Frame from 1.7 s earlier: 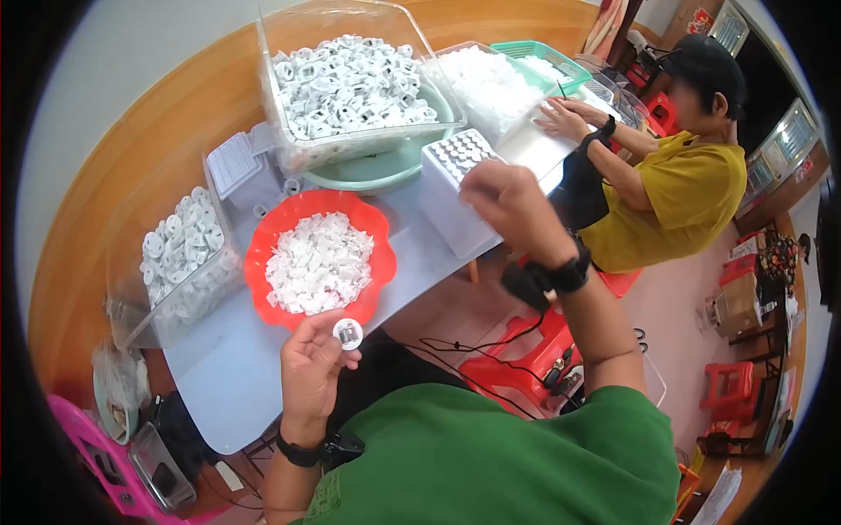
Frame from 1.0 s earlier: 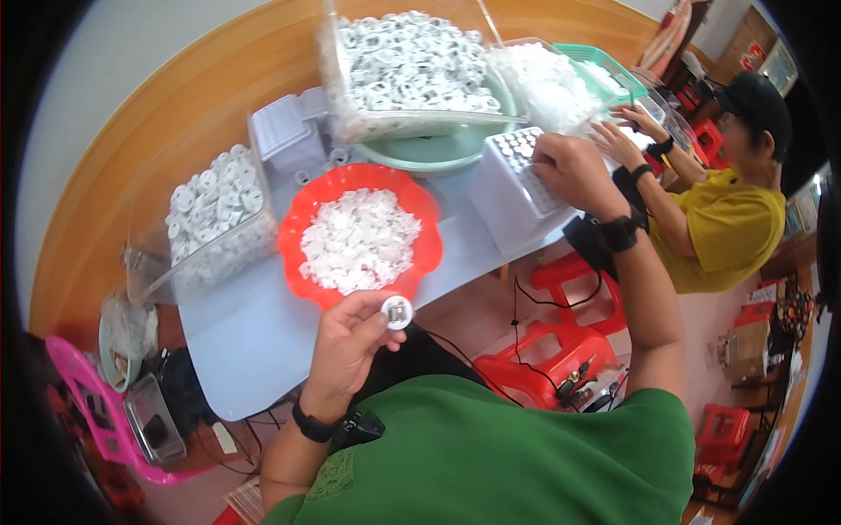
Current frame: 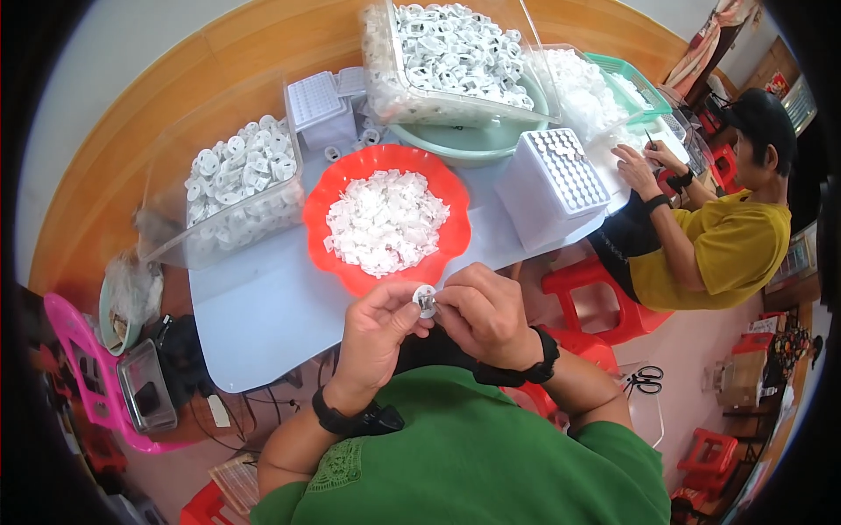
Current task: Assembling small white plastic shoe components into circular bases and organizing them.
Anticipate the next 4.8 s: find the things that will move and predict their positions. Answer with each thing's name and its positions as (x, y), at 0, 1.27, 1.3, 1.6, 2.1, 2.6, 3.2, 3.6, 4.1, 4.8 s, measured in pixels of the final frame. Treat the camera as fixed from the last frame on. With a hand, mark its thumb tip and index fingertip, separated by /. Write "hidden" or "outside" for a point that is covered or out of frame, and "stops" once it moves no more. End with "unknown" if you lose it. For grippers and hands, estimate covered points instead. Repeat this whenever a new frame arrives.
round white plastic base: (424, 301) (419, 310) (419, 308) (426, 315) (420, 318) (359, 329) (341, 325) (346, 325) (355, 319) (384, 302)
left hand: (417, 305)/(424, 287) (413, 313)/(422, 296) (413, 312)/(422, 295) (418, 315)/(428, 300) (410, 318)/(420, 304) (344, 329)/(353, 304) (326, 328)/(340, 313) (329, 326)/(345, 313) (339, 318)/(355, 306) (365, 301)/(386, 275)
right hand: (443, 304)/(448, 298) (436, 310)/(438, 303) (435, 309)/(438, 301) (433, 313)/(443, 304) (424, 318)/(430, 305) (416, 250)/(414, 243) (411, 258)/(409, 253) (408, 262)/(404, 258) (399, 254)/(398, 254) (411, 258)/(406, 256)

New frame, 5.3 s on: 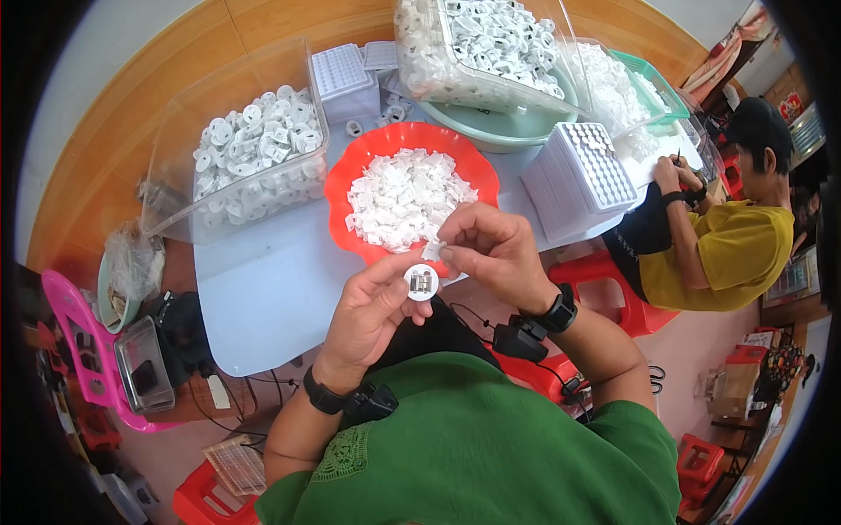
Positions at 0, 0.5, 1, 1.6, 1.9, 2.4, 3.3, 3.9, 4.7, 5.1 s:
small white plastic cover: (432, 249) (446, 249) (445, 248) (424, 281) (423, 284) (423, 279) (429, 280) (426, 278) hidden hidden
left hand: (402, 282)/(422, 252) (402, 276)/(426, 255) (395, 272)/(423, 256) (403, 276)/(421, 261) (402, 280)/(418, 263) (408, 277)/(420, 255) (413, 277)/(427, 257) (415, 281)/(426, 258) (409, 291)/(418, 270) (407, 291)/(415, 272)
right hand: (448, 257)/(443, 242) (462, 251)/(445, 243) (461, 261)/(447, 244) (443, 281)/(433, 267) (439, 285)/(437, 272) (439, 276)/(439, 273) (445, 276)/(445, 273) (438, 284)/(453, 278) (426, 290)/(442, 286) (428, 291)/(440, 288)

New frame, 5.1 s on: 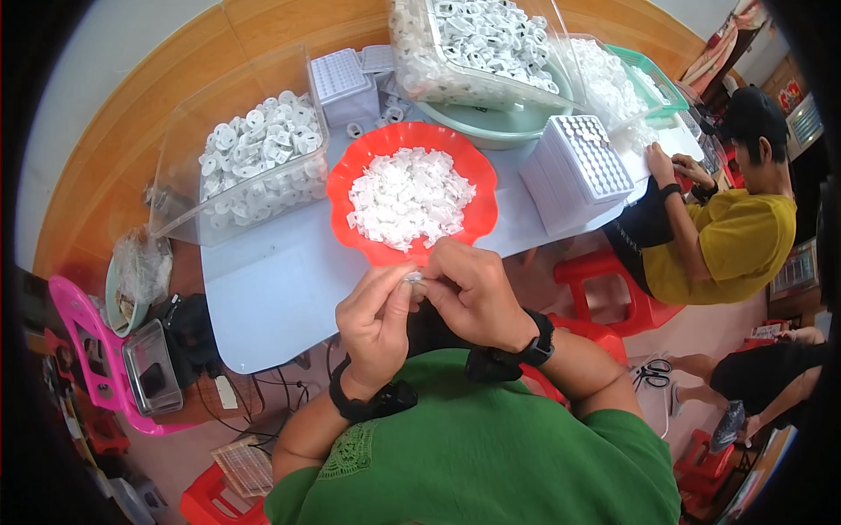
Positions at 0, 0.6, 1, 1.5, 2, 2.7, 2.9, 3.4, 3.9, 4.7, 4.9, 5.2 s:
round white plastic base: (414, 278) (417, 270) (418, 276) (419, 272) (418, 268) (336, 88) (363, 67) (429, 26) (485, 0) (405, 257) (416, 253) (435, 254)
left hand: (406, 284)/(414, 265) (406, 271)/(420, 247) (408, 273)/(420, 253) (411, 265)/(422, 249) (412, 267)/(422, 245) (381, 274)/(389, 254) (357, 274)/(364, 256) (358, 272)/(367, 259) (368, 270)/(380, 257) (392, 261)/(407, 244) (394, 245)/(416, 232) (414, 247)/(433, 228)
right hand: (427, 283)/(438, 280) (433, 267)/(438, 264) (433, 275)/(436, 273) (431, 265)/(434, 263) (426, 269)/(425, 253) (353, 95)/(349, 85) (356, 23)/(356, 15) (459, 40)/(457, 23) (503, 6)/(488, 5) (422, 252)/(408, 250) (430, 252)/(412, 242) (449, 250)/(445, 230)

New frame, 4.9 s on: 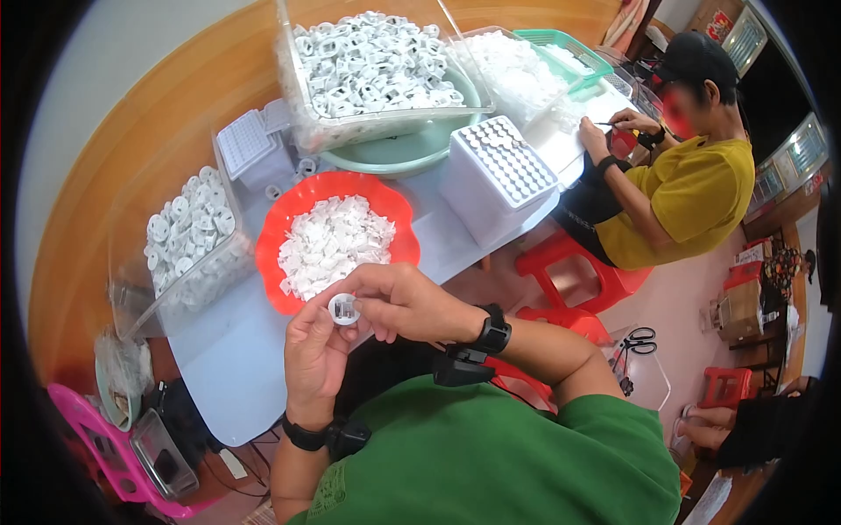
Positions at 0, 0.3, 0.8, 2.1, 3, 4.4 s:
round white plastic base: (344, 308) (361, 306) (361, 309) (367, 308) (372, 335) (355, 320)
left hand: (322, 307)/(342, 286) (339, 306)/(356, 279) (340, 313)/(360, 287) (347, 316)/(361, 293) (364, 342)/(367, 319) (326, 318)/(350, 304)
right hand: (356, 306)/(338, 300) (372, 300)/(364, 282) (546, 137)/(540, 133) (428, 286)/(430, 281) (390, 326)/(394, 314) (486, 141)/(492, 137)

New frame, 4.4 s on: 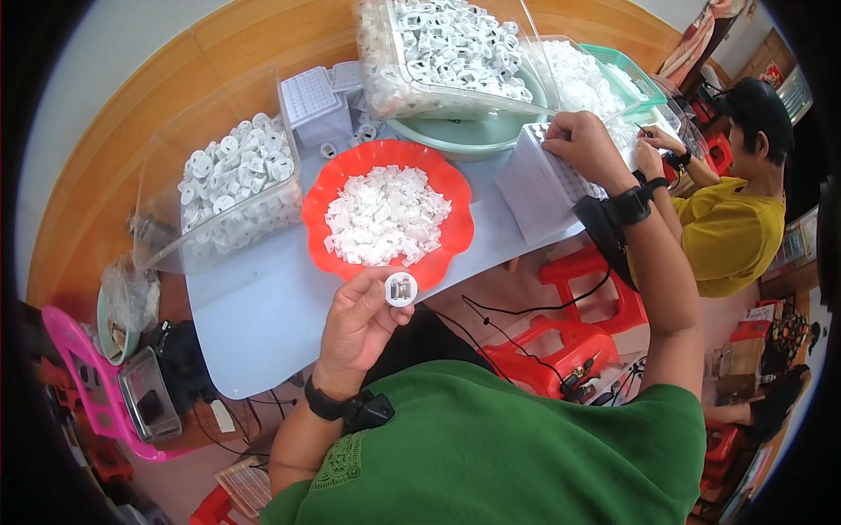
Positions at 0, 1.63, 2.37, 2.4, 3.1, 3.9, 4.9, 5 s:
round white plastic base: (401, 289) (411, 307) (396, 304) (394, 301) (400, 314) (328, 292) (365, 294) (371, 293)
left hand: (372, 282)/(398, 272) (401, 302)/(414, 290) (385, 301)/(393, 282) (388, 302)/(393, 283) (411, 321)/(407, 300) (312, 298)/(323, 276) (351, 300)/(363, 276) (357, 300)/(370, 275)
right hand: (550, 142)/(556, 140) (423, 300)/(434, 292) (412, 298)/(414, 292) (410, 302)/(409, 297) (418, 322)/(413, 315) (427, 245)/(429, 239) (419, 264)/(408, 255) (419, 264)/(410, 255)

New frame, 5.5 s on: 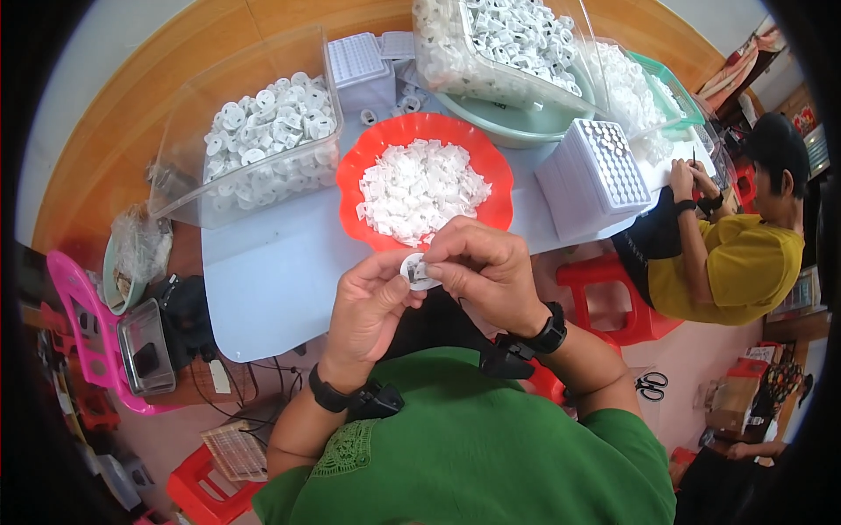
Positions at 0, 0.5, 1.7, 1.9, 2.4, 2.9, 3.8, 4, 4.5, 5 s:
round white plastic base: (419, 270) (413, 272) (420, 281) (421, 283) (372, 226) hidden hidden hidden hidden hidden
round white plastic base: hidden hidden hidden hidden hidden hidden hidden (493, 128) (435, 261) (457, 275)
left hand: (401, 279)/(414, 252) (398, 282)/(410, 254) (417, 285)/(425, 260) (416, 284)/(427, 263) (361, 225)/(375, 210) (316, 193)/(342, 178) (347, 234)/(372, 224) (383, 236)/(408, 220) (421, 269)/(438, 243) (441, 268)/(446, 253)
right hand: (433, 270)/(432, 264) (425, 273)/(424, 267) (432, 285)/(435, 280) (430, 286)/(433, 281) (456, 260)/(454, 250) (528, 87)/(524, 87) (519, 6)/(526, 11) (507, 151)/(510, 145) (452, 275)/(458, 262) (471, 274)/(473, 261)

